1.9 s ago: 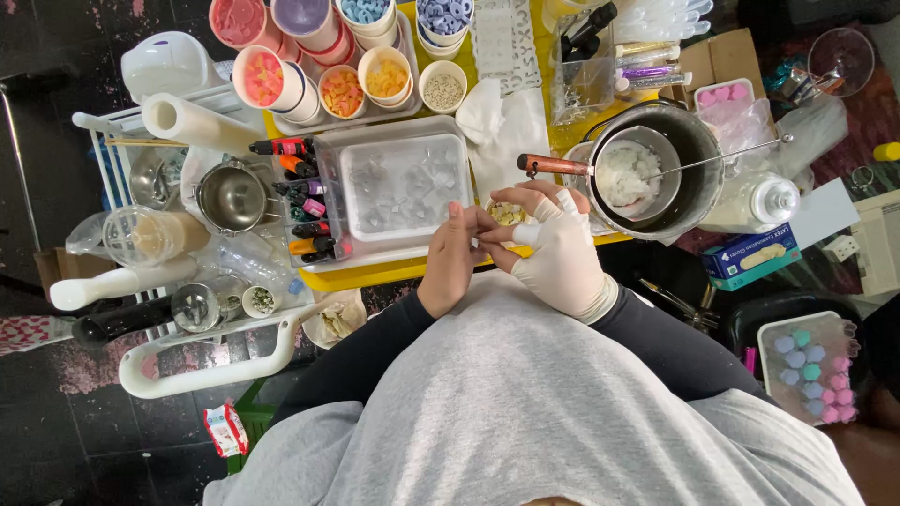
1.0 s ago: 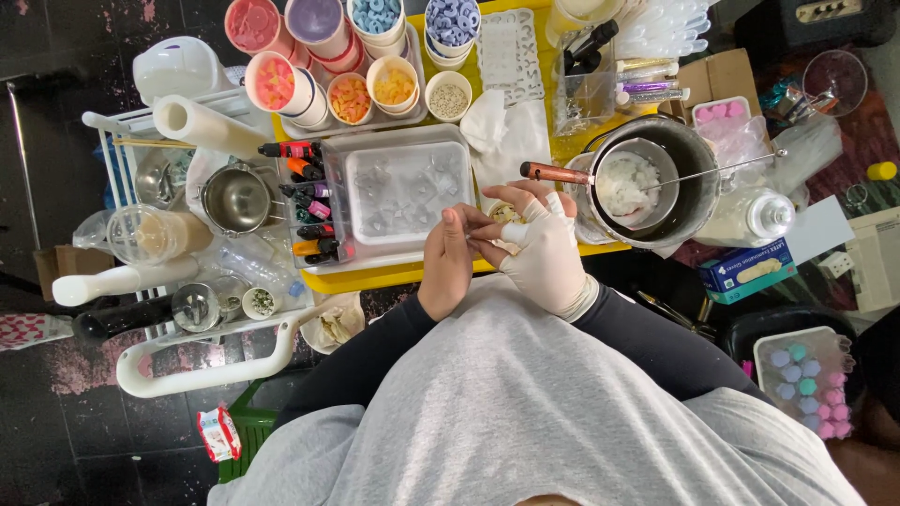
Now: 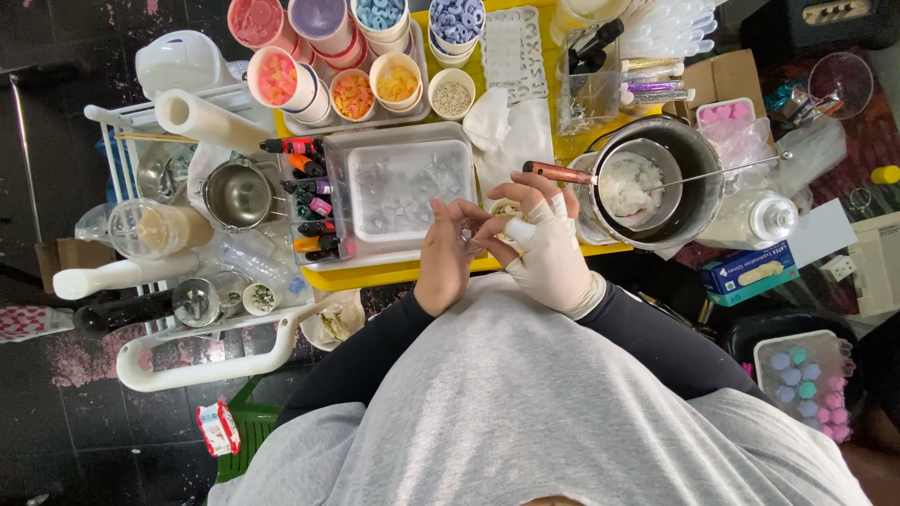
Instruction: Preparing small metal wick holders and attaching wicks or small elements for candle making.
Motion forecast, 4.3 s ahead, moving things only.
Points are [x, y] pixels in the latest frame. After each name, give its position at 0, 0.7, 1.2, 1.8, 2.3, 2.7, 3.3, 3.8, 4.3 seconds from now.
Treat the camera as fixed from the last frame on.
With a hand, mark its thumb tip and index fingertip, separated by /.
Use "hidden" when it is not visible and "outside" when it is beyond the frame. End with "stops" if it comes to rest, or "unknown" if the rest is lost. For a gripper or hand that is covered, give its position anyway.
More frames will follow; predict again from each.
small clear star-shaped piece: [465, 233] [442, 244] [419, 184] [394, 171] hidden hidden hidden hidden hidden
small clear star-shaped piece: hidden hidden hidden hidden hidden hidden hidden [383, 164] [430, 243]
pale dried flower bit: hidden hidden [393, 263] [375, 273] [378, 273] [382, 273] [386, 272] [385, 272] hidden
left hand: [431, 201]/[484, 221] [411, 209]/[449, 226] [382, 230]/[406, 235] [370, 249]/[384, 220] [369, 244]/[394, 228] [380, 242]/[398, 234] [383, 242]/[399, 239] [381, 244]/[397, 241] [423, 219]/[443, 233]
right hand: [483, 247]/[484, 238] [458, 268]/[459, 242] [419, 197]/[427, 186] [399, 182]/[396, 166] [395, 184]/[391, 168] [398, 175]/[399, 168] [390, 180]/[375, 171] [387, 171]/[385, 159] [461, 243]/[432, 231]

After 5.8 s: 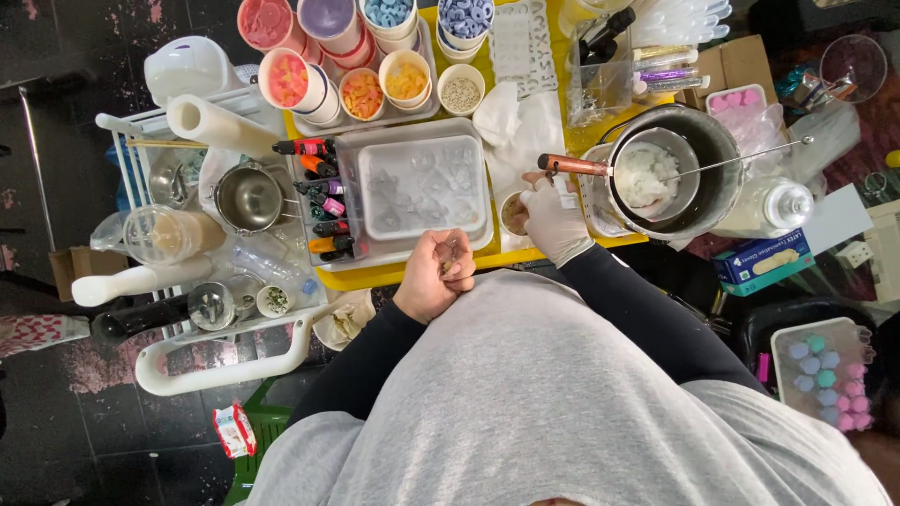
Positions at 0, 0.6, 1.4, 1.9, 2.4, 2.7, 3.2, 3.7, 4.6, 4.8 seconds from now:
small clear star-shaped piece: [447, 264] [455, 264] hidden hidden hidden hidden [473, 236] [472, 252] stops
pale dried flower bit: hidden hidden [514, 226] [506, 244] [508, 242] [505, 230] [482, 250] [497, 244] hidden hidden
left hand: [446, 232]/[460, 250] [454, 232]/[467, 250] [485, 221]/[490, 242] [493, 242]/[501, 252] [490, 240]/[495, 250] [497, 243]/[500, 250] [457, 204]/[473, 235] [451, 206]/[474, 241] [450, 200]/[484, 236] [450, 201]/[485, 238]
right hand: [519, 221]/[524, 214] [526, 221]/[520, 210] [517, 234]/[512, 229] [504, 256]/[516, 232] [518, 250]/[528, 238] [509, 240]/[522, 236] [497, 262]/[505, 259] [501, 247]/[509, 237] [494, 256]/[493, 239] [495, 257]/[494, 244]

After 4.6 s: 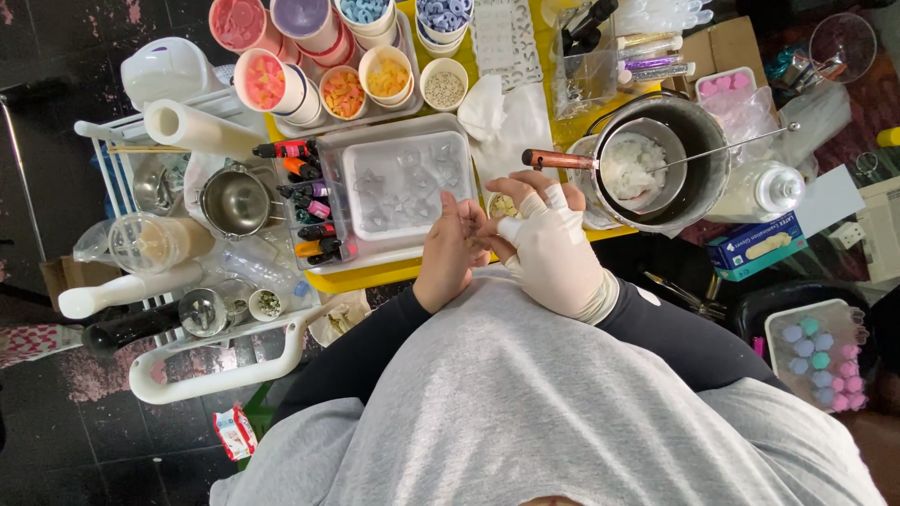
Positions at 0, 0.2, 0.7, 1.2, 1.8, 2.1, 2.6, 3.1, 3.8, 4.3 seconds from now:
small clear star-shaped piece: [470, 236] [470, 240] [466, 237] [462, 237] [465, 237] [458, 235] [456, 238] [461, 241] [473, 260] [492, 240]
left hand: [442, 193]/[478, 229] [443, 194]/[480, 231] [432, 194]/[470, 226] [426, 196]/[465, 227] [431, 197]/[468, 227] [421, 200]/[463, 228] [415, 204]/[460, 229] [430, 193]/[468, 228] [428, 198]/[519, 213] [473, 225]/[509, 217]
right hand: [488, 248]/[486, 231] [489, 249]/[487, 236] [478, 245]/[475, 238] [468, 249]/[468, 240] [478, 242]/[476, 232] [467, 243]/[468, 232] [461, 245]/[466, 239] [472, 249]/[471, 241] [481, 289]/[474, 247] [490, 262]/[519, 242]

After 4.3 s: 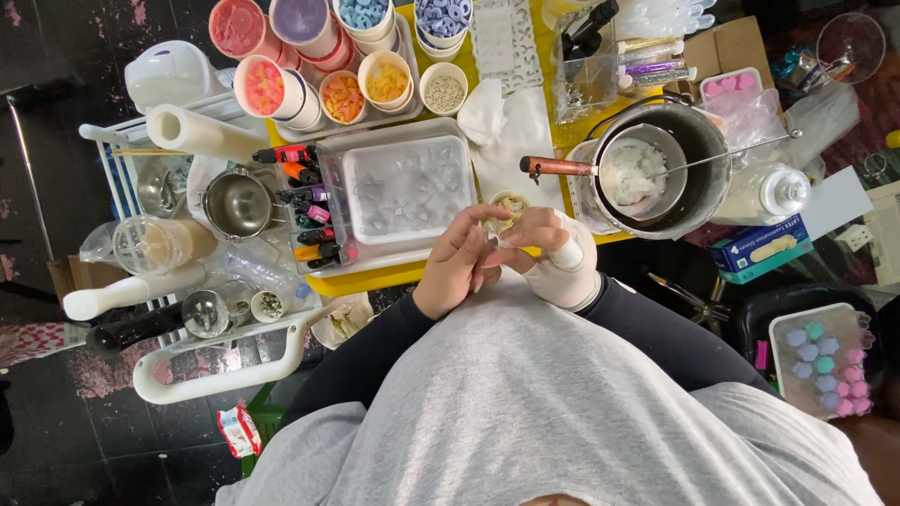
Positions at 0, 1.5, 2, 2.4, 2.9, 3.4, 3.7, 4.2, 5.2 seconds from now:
small clear star-shaped piece: [491, 240] [475, 249] [471, 254] [475, 271] [475, 268] [476, 273] [477, 272] [474, 246] [473, 247]
left hand: [471, 225]/[507, 218] [460, 260]/[489, 233] [465, 256]/[489, 241] [450, 259]/[488, 254] [443, 237]/[494, 262] [447, 236]/[495, 273] [452, 236]/[503, 269] [470, 245]/[487, 238] [490, 265]/[478, 240]
right hand: [488, 263]/[517, 242] [486, 257]/[484, 245] [477, 271]/[474, 241] [474, 279]/[478, 262] [475, 291]/[474, 253] [469, 289]/[477, 260] [471, 293]/[479, 261] [495, 260]/[482, 242] [494, 268]/[478, 255]

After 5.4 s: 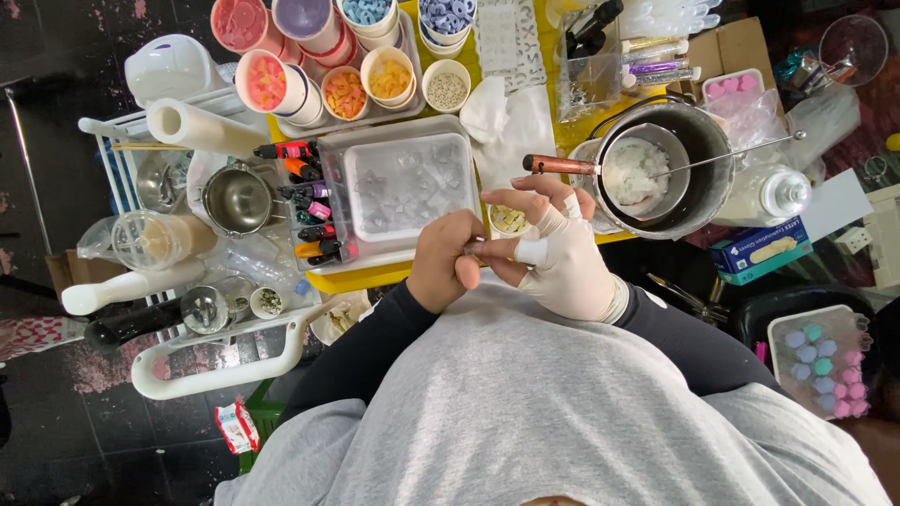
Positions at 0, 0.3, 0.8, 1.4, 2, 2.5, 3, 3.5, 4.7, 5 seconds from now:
small clear star-shaped piece: [472, 246] [473, 247] [476, 250] [455, 230] [458, 229] [448, 231] [427, 241] [413, 229] hidden hidden
left hand: [489, 265]/[477, 241] [497, 259]/[481, 241] [490, 259]/[481, 244] [409, 220]/[466, 232] [412, 204]/[468, 232] [419, 200]/[453, 230] [392, 215]/[435, 236] [381, 223]/[419, 220] [417, 235]/[422, 252] [435, 230]/[439, 248]
right hand: [491, 271]/[475, 254] [489, 272]/[473, 252] [487, 263]/[486, 256] [491, 256]/[499, 252] [487, 269]/[486, 255] [468, 265]/[460, 254] [441, 261]/[448, 220] [425, 237]/[424, 217] [523, 229]/[541, 205] [543, 223]/[556, 209]

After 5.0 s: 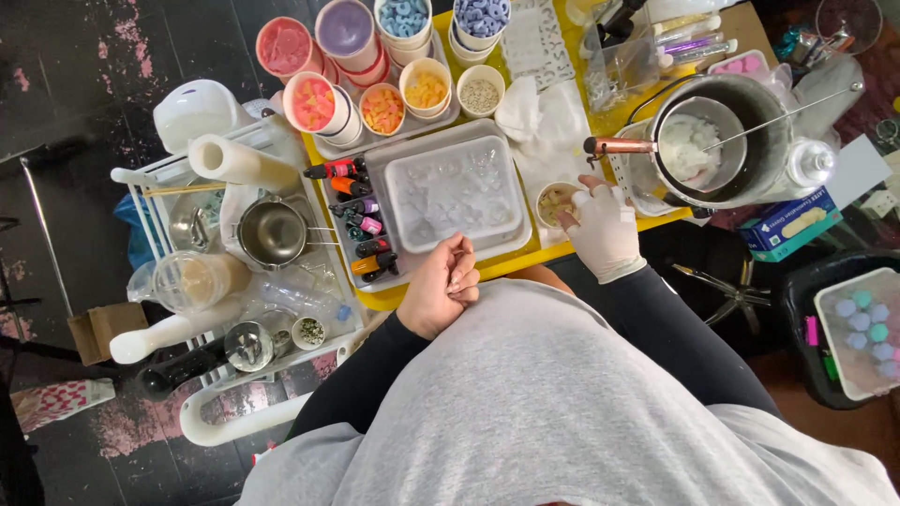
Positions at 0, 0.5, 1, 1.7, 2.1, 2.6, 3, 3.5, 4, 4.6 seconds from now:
small clear star-shaped piece: hidden hidden hidden [494, 252] [481, 247] [482, 236] [492, 241] [485, 245] [464, 272] hidden
left hand: [458, 234]/[464, 251] [451, 239]/[458, 254] [448, 241]/[455, 258] [495, 252]/[501, 259] [481, 240]/[486, 243] [485, 239]/[487, 239] [485, 238]/[494, 240] [482, 233]/[489, 242] [468, 244]/[467, 254] [430, 268]/[431, 269]
right hand: [560, 218]/[572, 203] [558, 210]/[562, 193] [539, 216]/[547, 207] [492, 274]/[504, 261] [495, 248]/[507, 239] [497, 241]/[505, 230] [503, 243]/[508, 235] [493, 246]/[500, 237] [474, 206]/[476, 196] [437, 203]/[423, 194]

